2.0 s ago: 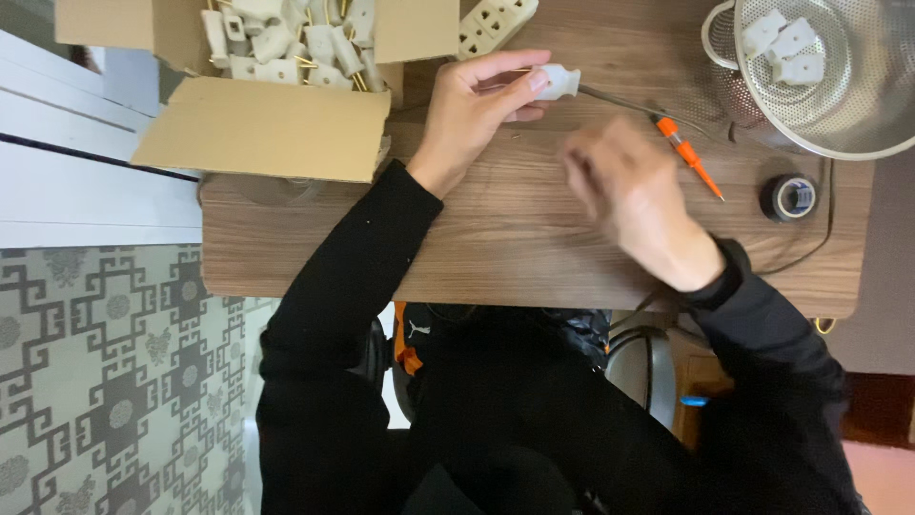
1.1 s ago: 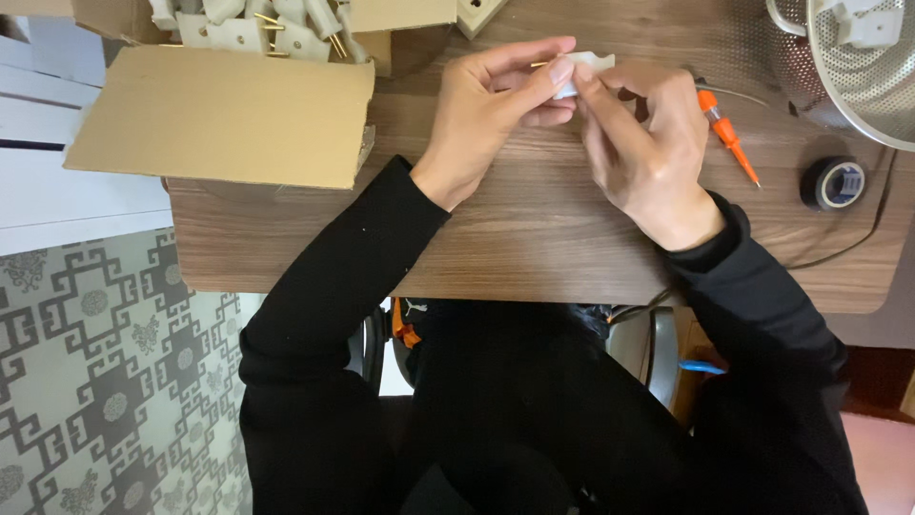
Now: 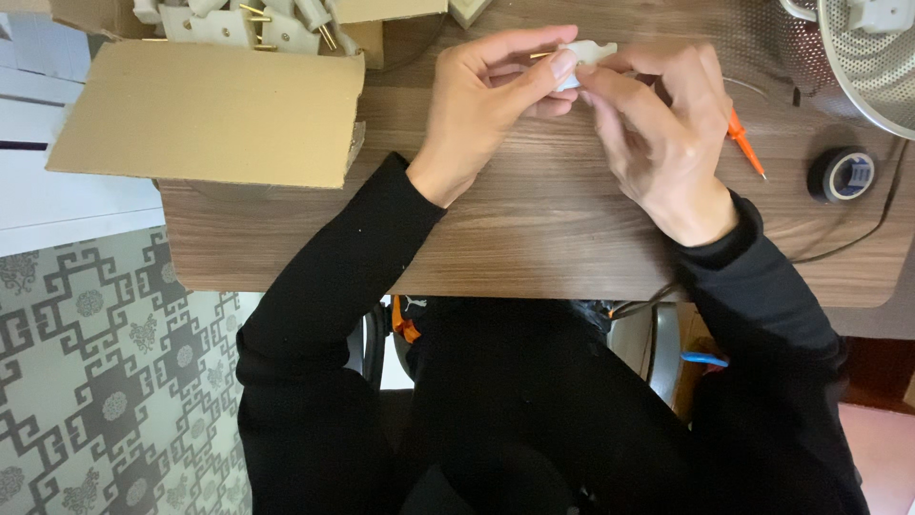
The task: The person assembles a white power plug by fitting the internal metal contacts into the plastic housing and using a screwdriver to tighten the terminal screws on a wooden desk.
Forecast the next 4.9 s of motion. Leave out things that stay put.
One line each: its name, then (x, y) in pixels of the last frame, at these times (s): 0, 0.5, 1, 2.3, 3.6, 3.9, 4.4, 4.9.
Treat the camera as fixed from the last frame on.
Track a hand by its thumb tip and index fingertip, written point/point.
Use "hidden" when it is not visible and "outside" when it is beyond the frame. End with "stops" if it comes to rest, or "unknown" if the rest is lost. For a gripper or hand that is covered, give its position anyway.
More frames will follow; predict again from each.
white power plug with cord: (582, 61) (580, 61) (579, 60) (591, 97) (552, 99) (538, 67) (531, 54) (534, 60)
left hand: (571, 69)/(576, 33) (570, 72)/(575, 31) (569, 66)/(576, 32) (581, 108)/(595, 87) (553, 83)/(562, 92) (534, 51)/(543, 64) (527, 36)/(539, 45) (529, 43)/(536, 60)
right hand: (592, 74)/(586, 73) (590, 74)/(590, 60) (591, 71)/(587, 65) (613, 99)/(614, 84) (562, 99)/(556, 75) (584, 88)/(596, 80) (537, 104)/(533, 95) (553, 105)/(559, 105)

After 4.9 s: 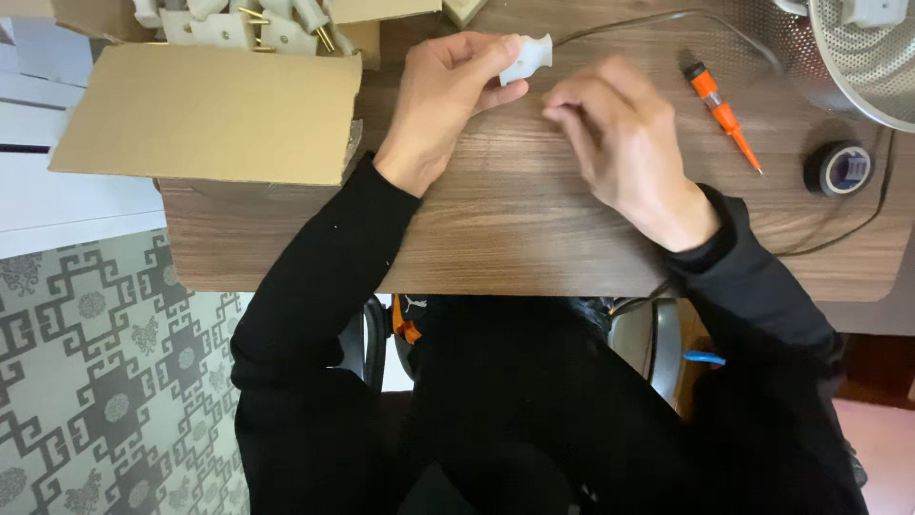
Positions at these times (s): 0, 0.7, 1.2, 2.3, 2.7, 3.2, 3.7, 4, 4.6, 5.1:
white power plug with cord: (526, 57) (545, 70) (545, 71) (545, 74) (542, 70) (538, 64) (546, 38) (552, 38) stops
orange screwdriver: (722, 116) (722, 116) (722, 116) (724, 118) (725, 119) (673, 164) (660, 84) (639, 93) (634, 90) (630, 89)
left hand: (521, 40)/(528, 57) (542, 61)/(544, 74) (543, 65)/(543, 79) (538, 59)/(542, 77) (538, 55)/(539, 75) (530, 47)/(534, 68) (538, 18)/(544, 41) (543, 23)/(543, 46) stops
right hand: (546, 102)/(552, 102) (550, 81)/(551, 80) (547, 82)/(551, 88) (678, 99)/(711, 70) (731, 124)/(744, 96) (658, 159)/(694, 157) (664, 88)/(682, 81) (640, 96)/(645, 99) (645, 101)/(637, 101) (646, 100)/(635, 101)

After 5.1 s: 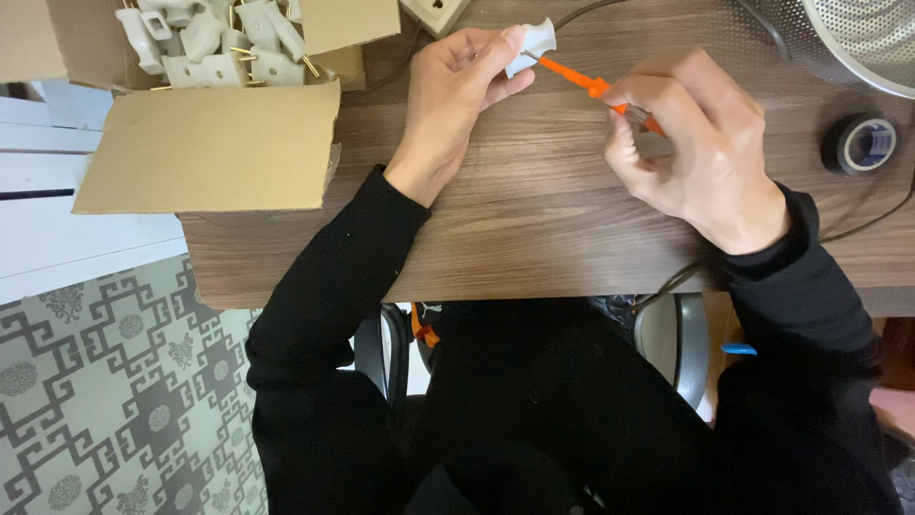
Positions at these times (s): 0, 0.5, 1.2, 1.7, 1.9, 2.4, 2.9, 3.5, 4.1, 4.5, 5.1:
left hand: (519, 34)/(524, 48) (534, 39)/(535, 53) stops
right hand: (629, 96)/(617, 99) (616, 116)/(606, 107) (581, 125)/(622, 119) (601, 115)/(627, 115) (594, 115)/(642, 107) (599, 109)/(636, 99) (596, 110)/(627, 106) (606, 99)/(637, 81) (594, 100)/(606, 99) (591, 111)/(621, 105) (601, 103)/(618, 93)

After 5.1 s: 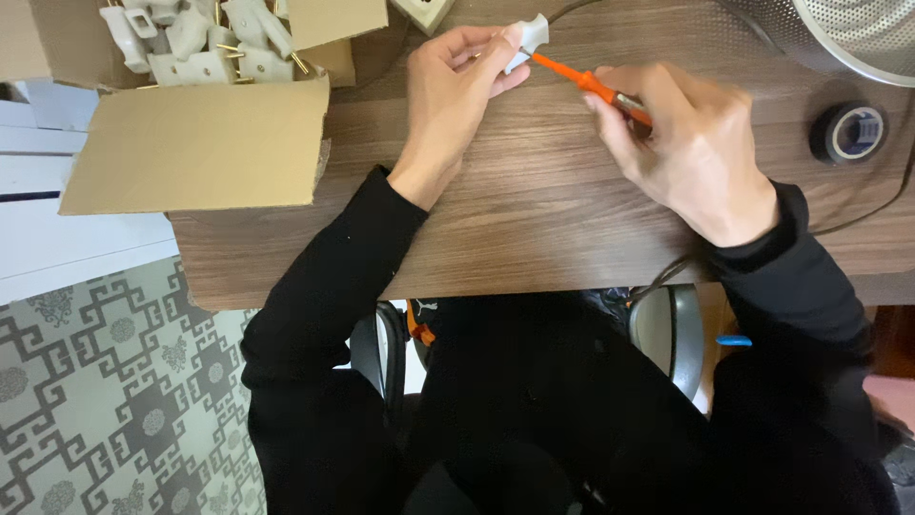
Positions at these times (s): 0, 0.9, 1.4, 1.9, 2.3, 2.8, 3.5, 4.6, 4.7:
white power plug with cord: (525, 40) (523, 32) (523, 27) (524, 22) (511, 32) (557, 83) (556, 75) outside outside
orange screwdriver: (590, 83) (585, 89) (590, 82) (593, 70) (584, 113) (574, 102) (551, 110) (565, 124) (565, 124)
cream power strip: (425, 11) (425, 11) (425, 11) (425, 11) (425, 11) (425, 11) (425, 11) outside outside
left hand: (522, 30)/(519, 38) (519, 31)/(521, 35) (516, 27)/(519, 29) (515, 25)/(516, 27) (514, 55)/(510, 20) (538, 80)/(544, 73) (550, 90)/(543, 60) outside outside
right hand: (592, 95)/(609, 85) (576, 98)/(605, 91) (586, 85)/(607, 84) (592, 78)/(609, 71) (587, 129)/(589, 97) (563, 116)/(578, 91) (558, 126)/(572, 104) outside outside

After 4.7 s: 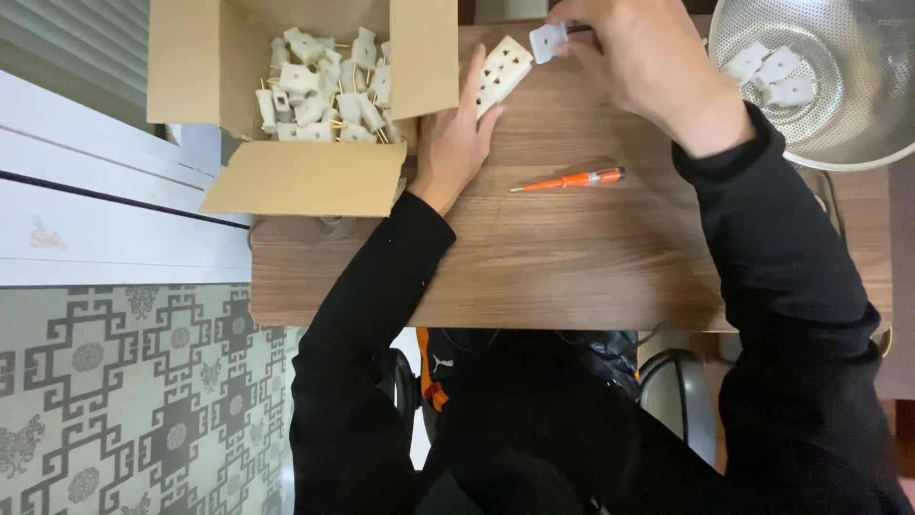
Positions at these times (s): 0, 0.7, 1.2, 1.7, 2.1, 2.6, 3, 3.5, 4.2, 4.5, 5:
white power plug with cord: (548, 42) (542, 72) (540, 84) (536, 74) stops
cream power strip: (499, 74) (513, 103) (514, 104) (516, 107) (516, 106) (515, 98) (503, 98) stops
left hand: (507, 108)/(479, 44) (497, 126)/(503, 62) (498, 127)/(503, 63) (505, 127)/(508, 70) (511, 127)/(509, 72) (515, 125)/(509, 80) (557, 179)/(553, 152) (551, 183)/(543, 152) (545, 202)/(542, 149) (547, 205)/(544, 156) (548, 201)/(543, 159)
right hand: (560, 47)/(554, 31) (566, 68)/(549, 78) (577, 81)/(566, 80) (561, 197)/(571, 165) (560, 197)/(560, 173) (564, 173)/(569, 155) (553, 178)/(566, 149) (552, 177)/(570, 145) (555, 193)/(569, 176) (578, 171)/(574, 161) (574, 170)/(575, 157)

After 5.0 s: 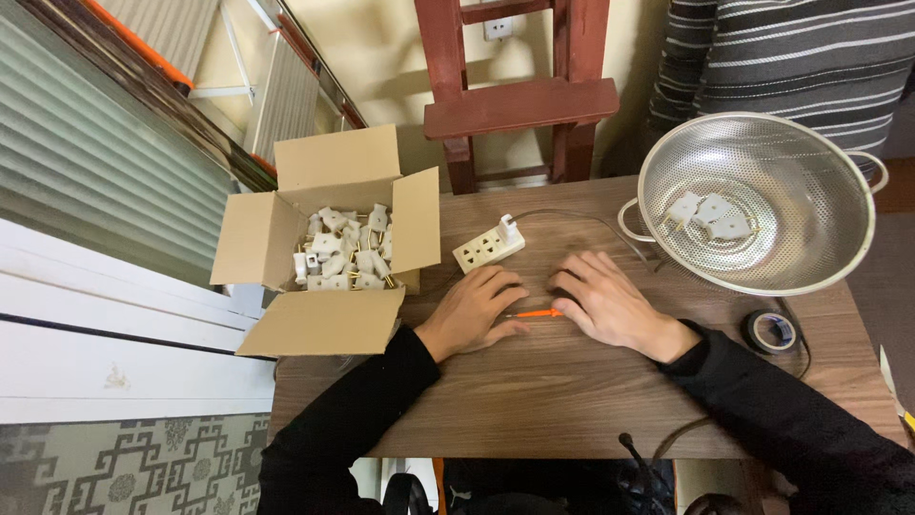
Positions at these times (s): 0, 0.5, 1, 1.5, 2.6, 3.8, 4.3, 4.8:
left hand: (532, 331)/(524, 294) (533, 328)/(524, 293) (532, 328)/(521, 300) (532, 327)/(521, 300) (528, 302)/(515, 301) stops
right hand: (552, 303)/(554, 290) (551, 304)/(554, 283) (550, 302)/(554, 281) (547, 304)/(553, 283) (536, 318)/(550, 283) (541, 313)/(548, 280) stops

